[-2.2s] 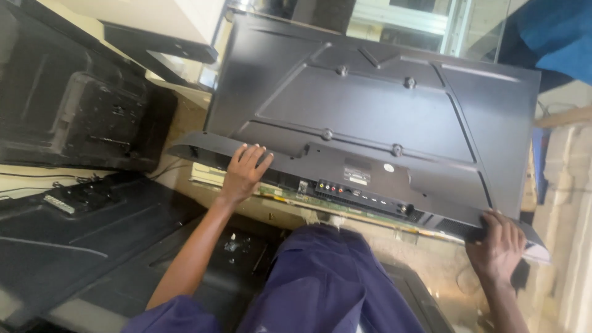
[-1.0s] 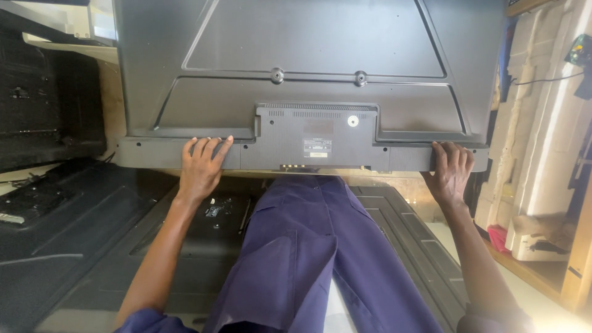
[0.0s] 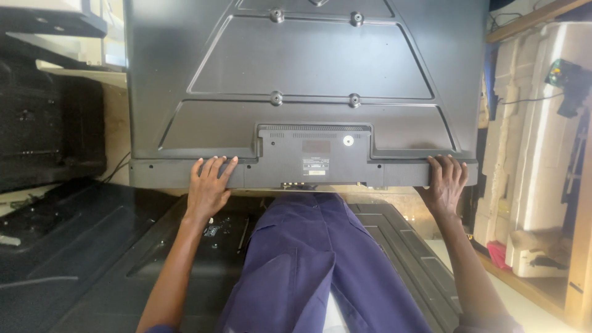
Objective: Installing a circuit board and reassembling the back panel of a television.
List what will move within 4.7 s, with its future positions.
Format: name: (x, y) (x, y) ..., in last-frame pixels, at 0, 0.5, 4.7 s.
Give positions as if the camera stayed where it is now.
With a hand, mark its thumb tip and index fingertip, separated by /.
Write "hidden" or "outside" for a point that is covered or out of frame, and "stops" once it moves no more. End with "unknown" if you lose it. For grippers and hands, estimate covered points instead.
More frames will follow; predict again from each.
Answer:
black plastic TV lower back cover: (313, 166) (311, 166) (362, 174)
left hand: (226, 191)/(236, 159) (116, 160)/(110, 161) (415, 189)/(410, 197)
right hand: (416, 183)/(431, 155) (438, 177)/(463, 157) outside

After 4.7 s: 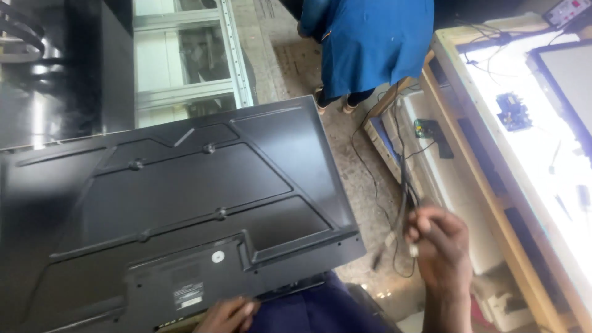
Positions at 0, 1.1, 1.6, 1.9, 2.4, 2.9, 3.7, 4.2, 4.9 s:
black plastic TV lower back cover: (185, 292) (197, 273) (190, 268) (221, 262) (232, 261) (230, 261) stops
left hand: (252, 304)/(255, 315) (171, 251)/(172, 243) (58, 294)/(57, 287) (58, 287)/(53, 292) (62, 282)/(75, 291) (56, 284)/(70, 296) (62, 293)/(71, 290) (55, 294)/(62, 299) (50, 288)/(54, 289)

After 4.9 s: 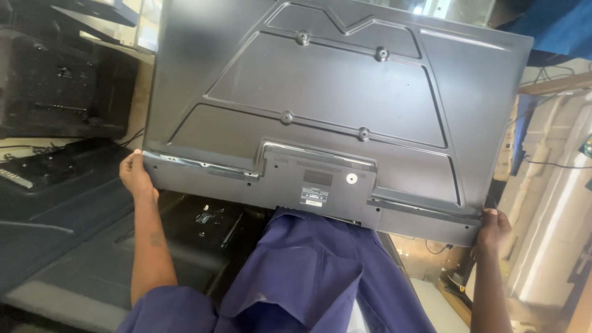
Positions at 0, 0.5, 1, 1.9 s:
right hand: (492, 212)/(483, 212) (493, 217)/(483, 215) (490, 214)/(484, 211) (488, 223)/(480, 222)

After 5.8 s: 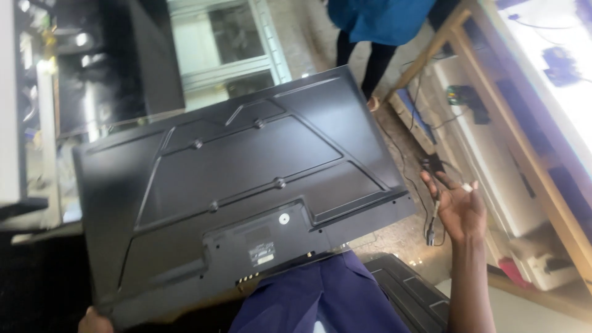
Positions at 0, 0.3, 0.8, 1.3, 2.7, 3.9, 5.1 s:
black power cable: (435, 180) (395, 174) (287, 166) (268, 170) (424, 157) (412, 158) (411, 159)
left hand: (88, 311)/(101, 321) (73, 325)/(79, 325) (261, 238)/(269, 229) (240, 220)/(241, 216) (88, 310)/(98, 315) stops
right hand: (473, 180)/(439, 174) (395, 182)/(382, 169) (277, 186)/(274, 179) (261, 183)/(259, 177) (412, 163)/(422, 147) (395, 167)/(415, 158) (395, 167)/(413, 156)

